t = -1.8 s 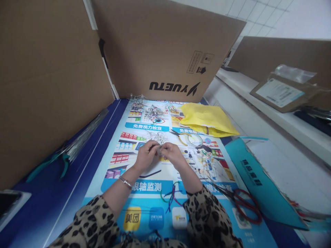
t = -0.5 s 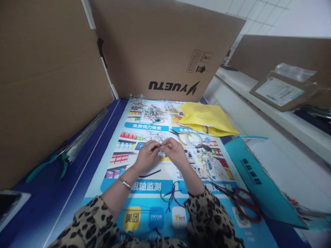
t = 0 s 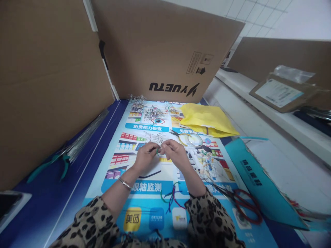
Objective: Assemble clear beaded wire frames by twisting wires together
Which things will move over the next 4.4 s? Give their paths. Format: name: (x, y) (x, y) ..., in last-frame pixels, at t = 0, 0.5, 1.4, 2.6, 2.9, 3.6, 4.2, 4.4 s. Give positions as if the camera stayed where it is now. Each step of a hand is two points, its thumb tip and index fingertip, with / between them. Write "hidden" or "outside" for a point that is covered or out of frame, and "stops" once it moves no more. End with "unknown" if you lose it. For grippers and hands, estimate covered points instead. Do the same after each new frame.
left hand: (157, 149)/(159, 151) (156, 150)/(159, 149) (156, 149)/(158, 150) (156, 147)/(155, 146) (157, 148)/(155, 144) (154, 147)/(158, 144) stops
right hand: (163, 147)/(161, 148) (163, 148)/(159, 147) (164, 147)/(160, 146) (161, 148)/(157, 149) (160, 148)/(156, 145) (159, 148)/(157, 149) (160, 146)/(156, 146) (160, 147)/(156, 144)

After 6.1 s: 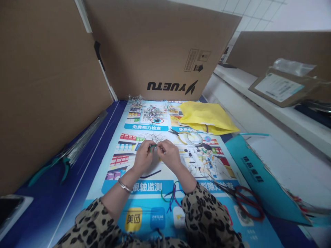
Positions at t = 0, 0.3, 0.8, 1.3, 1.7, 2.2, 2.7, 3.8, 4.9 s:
right hand: (159, 147)/(156, 148) (157, 148)/(154, 150) (156, 148)/(157, 149) (158, 146)/(155, 147) (159, 147)/(156, 148) (161, 147)/(158, 147) (162, 145)/(160, 146) (162, 145)/(160, 146) (165, 144)/(163, 145)

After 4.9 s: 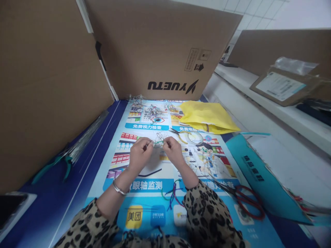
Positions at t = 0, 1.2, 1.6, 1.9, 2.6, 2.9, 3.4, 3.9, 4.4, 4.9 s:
left hand: (152, 143)/(151, 148) (153, 147)/(157, 147) (154, 146)/(153, 148) (153, 148)/(154, 148) (152, 146)/(157, 147) (153, 145)/(156, 147) (150, 145)/(155, 145) (155, 148)/(156, 144) (158, 153)/(159, 151) (173, 186)/(176, 185)
right hand: (166, 144)/(164, 144) (162, 145)/(158, 142) (159, 147)/(156, 147) (159, 149)/(156, 149) (159, 144)/(154, 141) (159, 144)/(154, 143) (163, 144)/(159, 144) (178, 136)/(175, 136) (192, 176)/(191, 179) (178, 180)/(173, 174)

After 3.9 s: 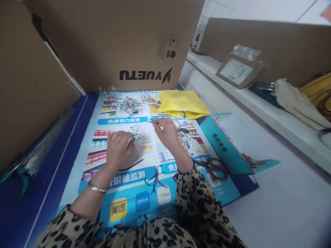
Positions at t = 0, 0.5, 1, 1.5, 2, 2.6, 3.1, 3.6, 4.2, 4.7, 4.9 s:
left hand: (133, 140)/(134, 136) (135, 144)/(135, 143) (153, 172)/(156, 170) (156, 178)/(159, 179) (151, 173)/(155, 175) (159, 181)/(158, 180) (157, 178)/(156, 184) (151, 171)/(152, 175) (141, 164)/(143, 169) (119, 153)/(119, 151) (119, 152)/(120, 145)
right hand: (155, 125)/(151, 125) (171, 159)/(171, 163) (160, 166)/(155, 162) (164, 169)/(162, 169) (163, 174)/(162, 174) (183, 167)/(181, 171) (163, 172)/(161, 176) (153, 166)/(150, 169) (145, 168)/(137, 160) (145, 156)/(141, 157) (143, 158)/(140, 158)

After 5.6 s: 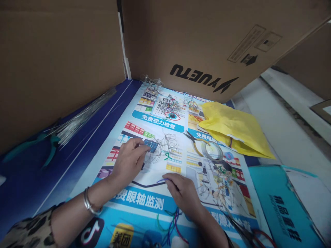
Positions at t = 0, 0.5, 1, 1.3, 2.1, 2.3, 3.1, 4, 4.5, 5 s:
single purple twist tie: (161, 180) (160, 180) (161, 178) (161, 178) (155, 163) (157, 161) (151, 175) (159, 171) (158, 169) (158, 167)
left hand: (143, 151)/(150, 148) (143, 148)/(151, 146) (145, 145)/(153, 146) (145, 144)/(153, 147) (146, 137)/(152, 143) (146, 136)/(152, 141) (146, 134)/(148, 139) (143, 133)/(149, 140) (144, 134)/(151, 141) (149, 137)/(153, 143)
right hand: (168, 180)/(162, 178) (166, 180)/(161, 179) (166, 179)/(162, 177) (165, 178)/(161, 175) (159, 160)/(157, 156) (161, 159)/(159, 155) (158, 169)/(153, 171) (163, 169)/(162, 164) (160, 167)/(162, 161) (161, 165)/(161, 163)

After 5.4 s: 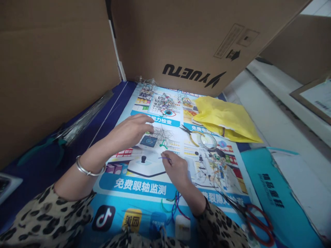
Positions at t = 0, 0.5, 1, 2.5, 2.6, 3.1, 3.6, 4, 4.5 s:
clear beaded wire frame with green tie: (162, 138) (163, 138) (162, 139) (168, 139) (167, 140) (165, 139) stops
single purple twist tie: (163, 158) (167, 156) (166, 154) (173, 149) stops
left hand: (147, 129)/(153, 134) (147, 129)/(154, 132) (146, 129)/(154, 131) (166, 166)/(164, 158) (165, 164)/(162, 154) (163, 157)/(153, 141) (161, 155)/(155, 142) (157, 151)/(153, 139) (156, 147)/(156, 133)
right hand: (165, 155)/(162, 154) (166, 154)/(163, 155) (164, 154)/(162, 156) (171, 149)/(171, 153) stops

